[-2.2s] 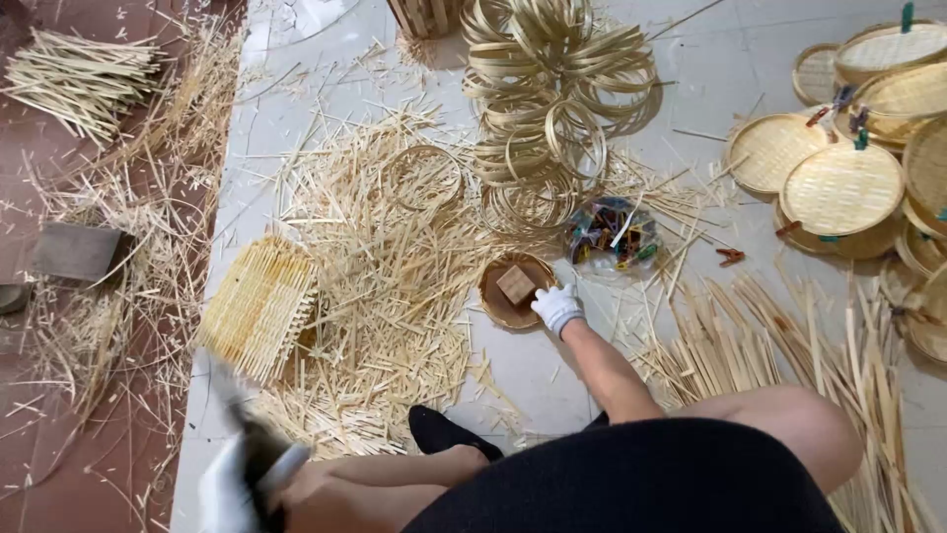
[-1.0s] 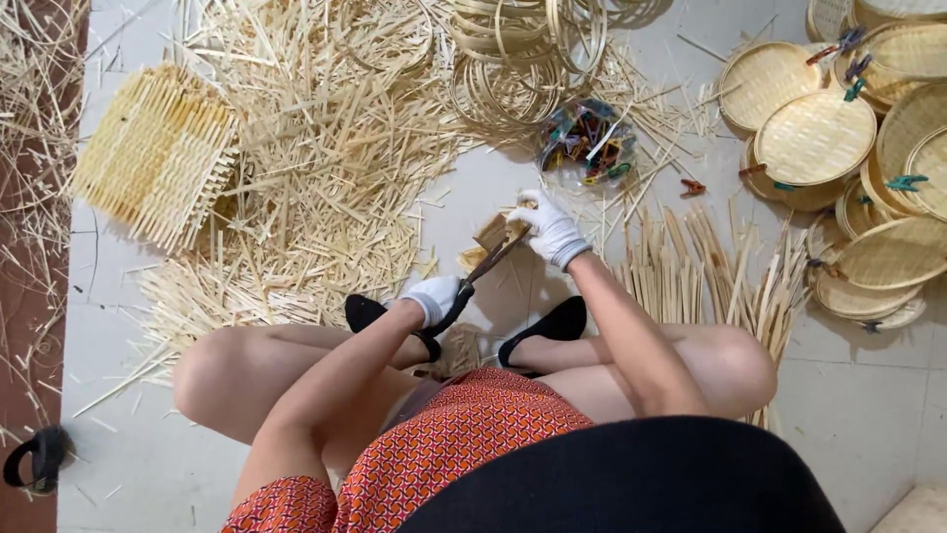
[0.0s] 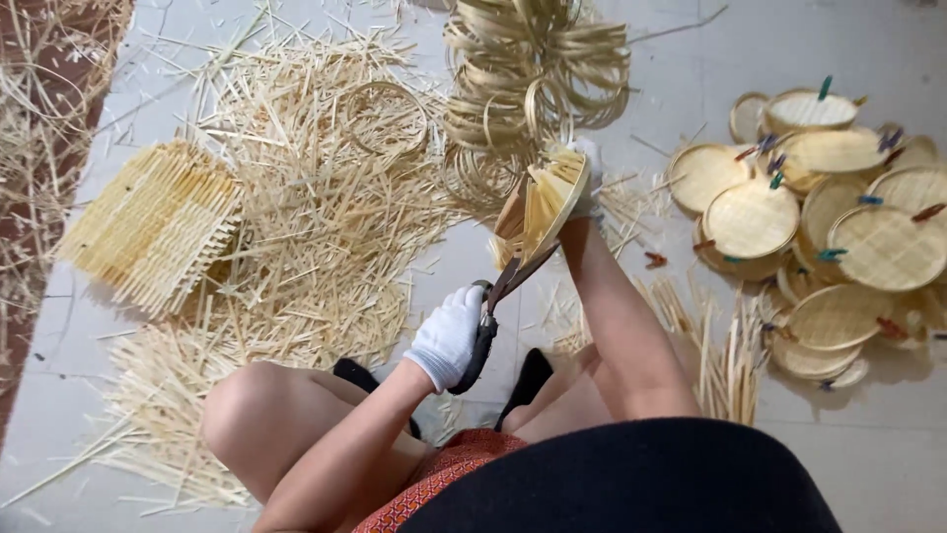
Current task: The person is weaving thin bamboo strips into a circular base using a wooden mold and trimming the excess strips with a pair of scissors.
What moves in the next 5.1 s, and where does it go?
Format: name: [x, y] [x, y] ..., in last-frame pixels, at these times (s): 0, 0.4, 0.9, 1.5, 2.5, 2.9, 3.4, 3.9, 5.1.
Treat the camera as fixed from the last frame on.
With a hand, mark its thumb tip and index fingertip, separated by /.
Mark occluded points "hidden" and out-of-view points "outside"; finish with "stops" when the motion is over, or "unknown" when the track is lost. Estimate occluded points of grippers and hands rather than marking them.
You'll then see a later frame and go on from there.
black-handled scissors: [494, 296] [483, 280] [475, 283] [476, 284] [479, 287] [475, 283] [480, 292] [479, 282] [485, 292]
round wooden mold with block handle: [516, 215] [518, 224] [509, 233] [500, 222] [495, 224] [496, 212] [505, 215] [493, 222] [513, 212]
round woven bamboo tray: [547, 212] [543, 216] [532, 232] [515, 230] [518, 222] [511, 225] [530, 217] [520, 219] [538, 218]
left hand: [487, 324]/[481, 297] [487, 319]/[481, 310] [483, 326]/[479, 319] [479, 320]/[472, 311] [470, 334]/[469, 314] stops
right hand: [563, 174]/[546, 173] [559, 167]/[551, 173] [561, 171]/[552, 186] [536, 170]/[531, 186] [549, 164]/[536, 182] [529, 175]/[525, 191] [565, 162]/[545, 164] [553, 168]/[545, 184] [561, 165]/[549, 185]

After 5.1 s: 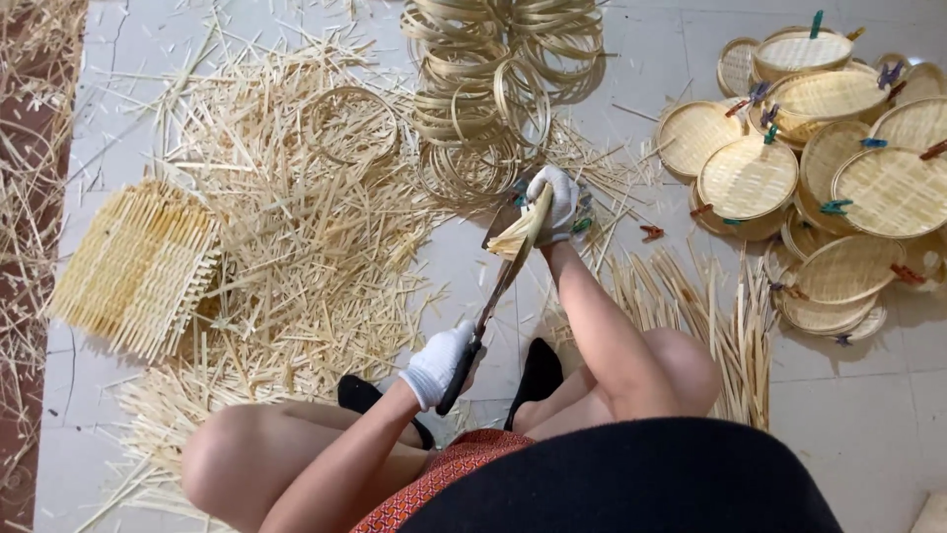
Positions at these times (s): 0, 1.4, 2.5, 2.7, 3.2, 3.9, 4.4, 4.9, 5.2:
black-handled scissors: [482, 321] [479, 322] [415, 297] [399, 295] [335, 324] stops
round wooden mold with block handle: [503, 225] [503, 228] [465, 298] [463, 301] [463, 295] [449, 270] [451, 300] [458, 325] [450, 328]
round woven bamboo tray: [530, 228] [528, 230] [475, 311] [469, 317] [468, 287] [450, 236] [451, 300] [459, 323] [451, 324]
left hand: [476, 352]/[469, 339] [482, 347]/[472, 338] [439, 307]/[427, 317] [407, 303]/[391, 315] [398, 301]/[387, 292] [420, 261]/[426, 229] [437, 267]/[437, 260] [442, 281]/[442, 290] [434, 280]/[437, 292]
right hand: [546, 171]/[536, 193] [544, 174]/[532, 198] [458, 277]/[475, 279] [462, 292]/[473, 273] [482, 281]/[476, 252] [474, 252]/[457, 221] [467, 263]/[469, 261] [469, 278]/[472, 286] [464, 276]/[463, 287]

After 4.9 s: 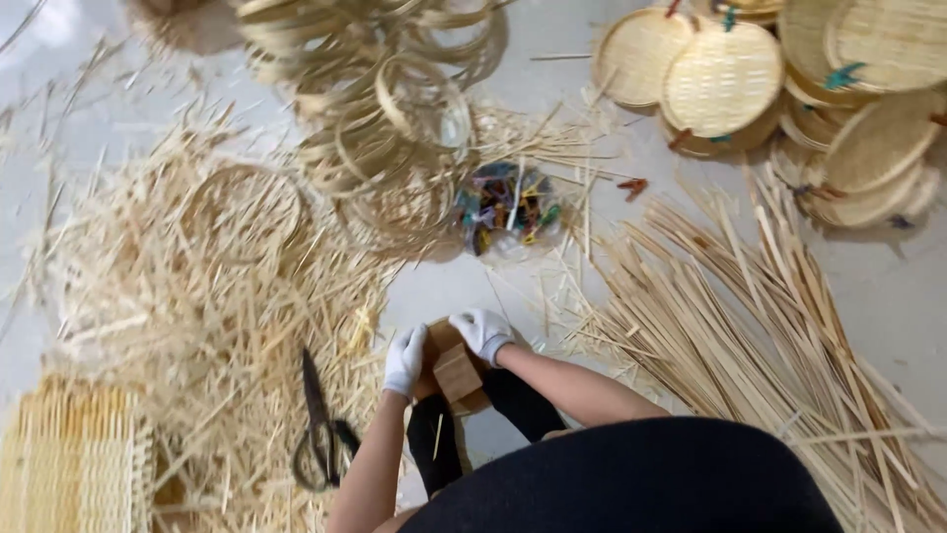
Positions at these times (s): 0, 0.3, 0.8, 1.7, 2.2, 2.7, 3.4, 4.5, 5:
round wooden mold with block handle: [456, 369] [450, 370] [455, 371] [457, 365] [455, 364] [465, 382] [451, 366] [282, 365] [282, 365]
left hand: [424, 327]/[428, 332] [416, 325]/[425, 334] [444, 338]/[425, 322] [468, 390]/[481, 357] [461, 382]/[468, 347] [426, 349]/[438, 362] [467, 398]/[471, 354] [421, 354]/[420, 356] [430, 337]/[430, 334]
right hand: [451, 317]/[458, 318] [446, 313]/[451, 320] [455, 311]/[458, 309] [464, 326]/[468, 322] [467, 326]/[471, 321] [462, 330]/[465, 336] [466, 324]/[469, 322] [451, 326]/[452, 317] [471, 333]/[469, 326]

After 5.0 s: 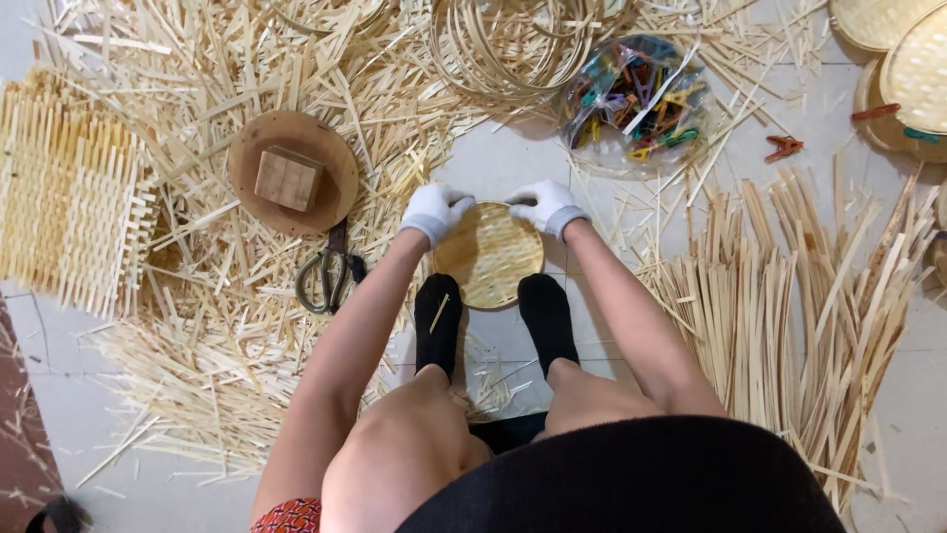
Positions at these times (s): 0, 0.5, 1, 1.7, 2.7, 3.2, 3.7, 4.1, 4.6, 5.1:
round woven bamboo tray: [487, 253] [486, 257] [495, 209] [493, 193] [488, 224] [493, 247] [491, 246] [492, 268] stops
long thin bamboo strip: hidden hidden hidden hidden hidden hidden hidden [686, 197] [637, 215] [623, 215]
left hand: [467, 198]/[465, 194] [460, 219]/[457, 214] [448, 222]/[438, 204] [474, 247]/[430, 187] [448, 206]/[432, 180] [438, 231]/[436, 222] [474, 196]/[472, 195] [459, 226]/[459, 219] [454, 245]/[453, 230] [454, 246]/[459, 227]
right hand: [511, 210]/[510, 200] [523, 223]/[527, 215] [538, 228]/[546, 221] [513, 235]/[544, 200] [550, 252]/[562, 231] [725, 338]/[760, 330] [751, 282]/[765, 274] [588, 183]/[579, 166] [530, 217]/[522, 213] [526, 214]/[514, 210]

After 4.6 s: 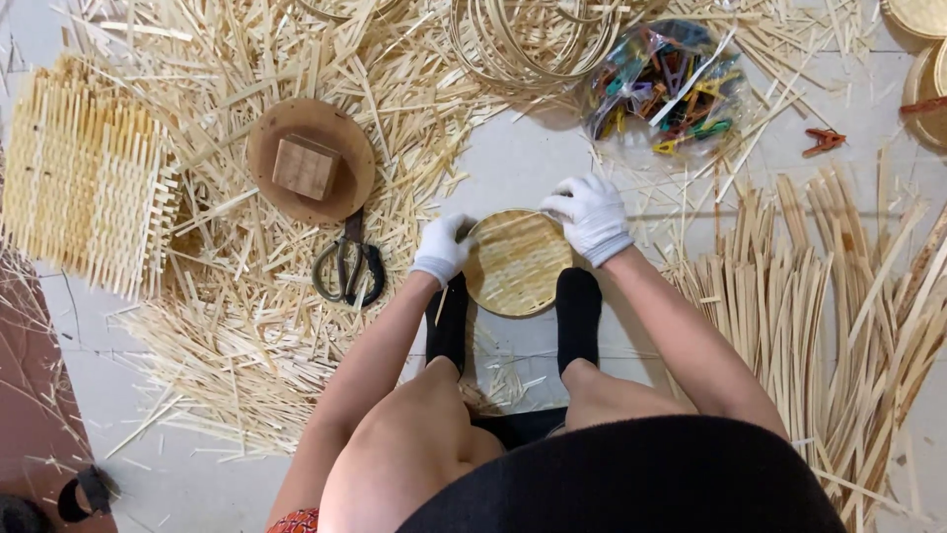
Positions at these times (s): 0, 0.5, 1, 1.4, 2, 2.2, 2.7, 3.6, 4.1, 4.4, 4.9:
round woven bamboo tray: [516, 262] [517, 266] [511, 263] [510, 264] [520, 270] [515, 273] [515, 255] [539, 231] [526, 239] [521, 259] [520, 260]
long thin bamboo strip: [666, 215] [651, 214] [653, 214] [644, 228] [688, 207] [656, 308] [609, 290] [630, 160] [578, 202] [531, 206] [519, 209]
yellow plastic clip: hidden hidden hidden hidden hidden [617, 128] [581, 181] [481, 222] [478, 257] [476, 279] [482, 302]
left hand: [475, 240]/[473, 225] [474, 240]/[480, 221] [488, 223]/[485, 216] [490, 218]/[487, 215] [499, 218]/[499, 210] [497, 226]/[497, 217] [494, 215]/[493, 206] [473, 216]/[471, 215] [483, 214]/[477, 214] [480, 246]/[467, 245] [490, 219]/[480, 220]
right hand: [553, 214]/[545, 210] [549, 210]/[536, 206] [532, 219]/[533, 210] [526, 215]/[528, 208] [562, 193]/[566, 183] [614, 136]/[625, 138] [584, 191]/[593, 180] [534, 175]/[526, 174] [576, 198]/[578, 194] [548, 211]/[549, 195] [536, 220]/[537, 208]

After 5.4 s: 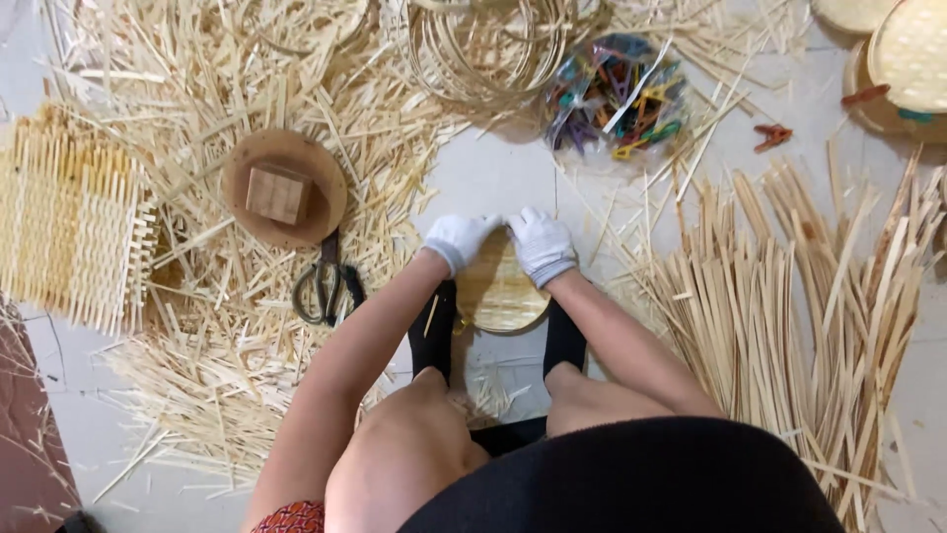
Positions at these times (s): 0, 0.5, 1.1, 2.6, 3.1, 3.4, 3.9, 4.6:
round woven bamboo tray: [500, 278] [494, 259] [494, 261] [493, 260] [497, 278] [493, 276] [493, 277] [486, 272]
long thin bamboo strip: [502, 222] [491, 207] [493, 210] [510, 209] [480, 229] stops
yellow plastic clip: [491, 316] [522, 311] [521, 311] hidden hidden hidden hidden hidden
left hand: [476, 236]/[489, 218] [452, 255]/[448, 215] [470, 221]/[468, 216] [483, 211]/[493, 205] [452, 256]/[457, 237] [452, 254]/[470, 222] [459, 243]/[472, 224] [471, 232]/[460, 228]
right hand: [512, 223]/[514, 219] [519, 223]/[521, 207] [517, 216]/[518, 211] [521, 212]/[529, 201] [497, 234]/[500, 229] stops

